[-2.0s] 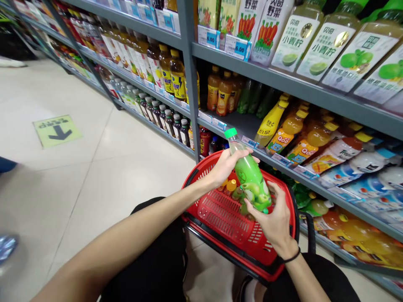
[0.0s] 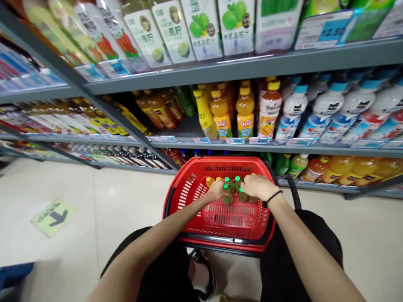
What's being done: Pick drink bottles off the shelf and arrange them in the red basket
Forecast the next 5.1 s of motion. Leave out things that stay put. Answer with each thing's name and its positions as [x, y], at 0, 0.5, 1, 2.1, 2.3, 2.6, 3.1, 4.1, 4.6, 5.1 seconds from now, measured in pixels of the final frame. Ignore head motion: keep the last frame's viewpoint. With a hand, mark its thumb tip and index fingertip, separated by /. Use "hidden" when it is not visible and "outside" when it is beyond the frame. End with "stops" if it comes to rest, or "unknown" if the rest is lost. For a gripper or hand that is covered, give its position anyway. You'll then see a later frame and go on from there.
yellow Schweppes bottle: [206, 117] [206, 117] [206, 117] [181, 119] [165, 134] [191, 175] [179, 183] [184, 187] [173, 189] [178, 191]
right hand: [244, 183]/[246, 187] [238, 191]/[235, 191] [232, 199]/[234, 200] [231, 198]/[233, 201] [232, 170]/[228, 175] [216, 169]/[210, 182] [199, 184]/[198, 192] [201, 198]/[212, 175] [188, 218]/[195, 197] [191, 221]/[197, 199]

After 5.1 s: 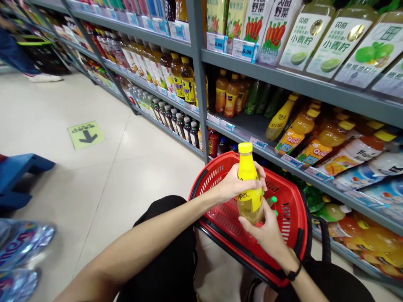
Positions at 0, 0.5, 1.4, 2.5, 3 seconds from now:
yellow Schweppes bottle: [249, 185] [249, 185] [249, 186] [250, 179] [245, 179]
left hand: [268, 188]/[263, 177] [268, 188]/[262, 177] [253, 160]/[262, 170] [229, 137]/[249, 145] [225, 137]/[248, 145]
right hand: [239, 217]/[246, 198] [239, 217]/[246, 199] [243, 218]/[247, 206] [273, 196]/[255, 195] [249, 210]/[255, 188]

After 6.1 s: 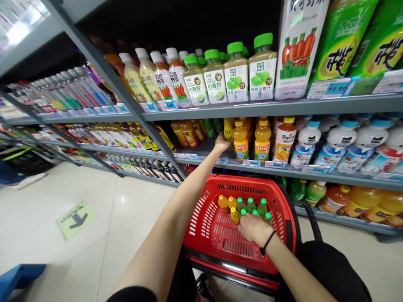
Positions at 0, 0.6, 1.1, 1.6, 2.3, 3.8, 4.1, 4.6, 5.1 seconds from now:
yellow Schweppes bottle: [229, 129] [198, 153] [217, 196] [209, 201] [201, 209] [196, 215] stops
left hand: [233, 139]/[228, 134] [199, 150]/[201, 148] [215, 208]/[220, 183] [212, 206]/[217, 186] [199, 211]/[203, 199] [186, 184]/[200, 195] [185, 183]/[199, 194] [187, 183]/[200, 193] [187, 177]/[196, 189]
right hand: [241, 226]/[244, 228] [236, 203]/[235, 207] [231, 193]/[216, 205] [224, 205]/[223, 204] [221, 213]/[220, 205] [210, 230]/[215, 218] [210, 230]/[217, 215] [210, 230]/[212, 221] [212, 220]/[208, 230]

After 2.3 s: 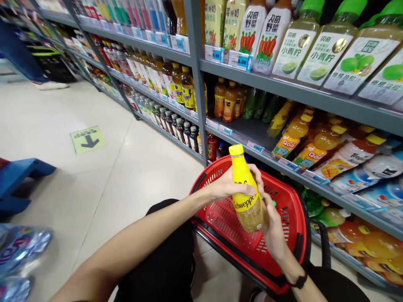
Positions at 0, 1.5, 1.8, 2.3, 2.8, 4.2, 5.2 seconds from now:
yellow Schweppes bottle: [246, 191] [238, 193] [238, 193] [238, 194] [241, 196] [236, 188] [230, 203]
left hand: [259, 195]/[257, 183] [245, 159]/[250, 176] [245, 158]/[250, 175] [245, 158]/[249, 174] [240, 151]/[243, 167] [236, 149]/[242, 158] [236, 199]/[229, 193]
right hand: [262, 203]/[253, 193] [243, 214]/[240, 202] [243, 214]/[242, 200] [244, 214]/[238, 204] [253, 207]/[237, 212] [237, 221]/[246, 198] [253, 221]/[254, 223]

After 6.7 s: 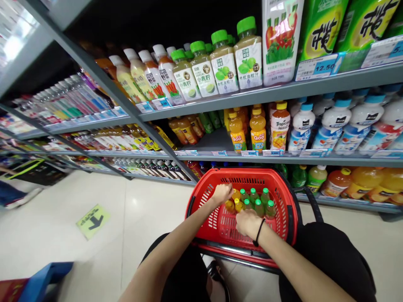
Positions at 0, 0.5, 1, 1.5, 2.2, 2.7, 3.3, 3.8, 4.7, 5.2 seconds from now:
Qoo orange juice bottle: [237, 133] [237, 131] [224, 136] [219, 167] [222, 179] [221, 178] [220, 195] [218, 193] [219, 194] [212, 190]
left hand: [234, 191]/[231, 190] [243, 137]/[230, 129] [238, 141]/[223, 135] [222, 167]/[219, 163] [228, 186]/[225, 173] [224, 188]/[214, 166] [222, 192]/[217, 170] [221, 183]/[209, 172] [223, 185]/[210, 174] [214, 173]/[210, 169]

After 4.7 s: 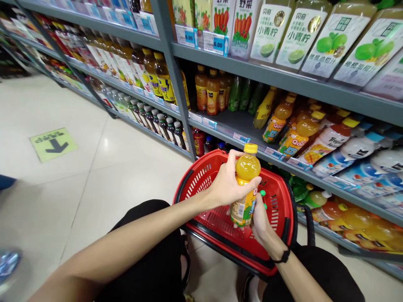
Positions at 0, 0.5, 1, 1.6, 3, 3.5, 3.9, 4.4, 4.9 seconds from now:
Qoo orange juice bottle: [246, 186] [241, 180] [233, 173] [238, 172] [251, 218] [259, 222] [263, 224] stops
left hand: [262, 181]/[247, 162] [254, 163]/[242, 154] [224, 133]/[232, 143] [225, 136]/[236, 144] [252, 222]/[254, 211] [264, 223]/[260, 219] [264, 226]/[263, 221] [298, 153]/[293, 141] [300, 150]/[291, 135]
right hand: [250, 188]/[233, 195] [256, 187]/[232, 199] [236, 202]/[251, 180] [245, 197]/[263, 178] [202, 266]/[204, 244] unknown

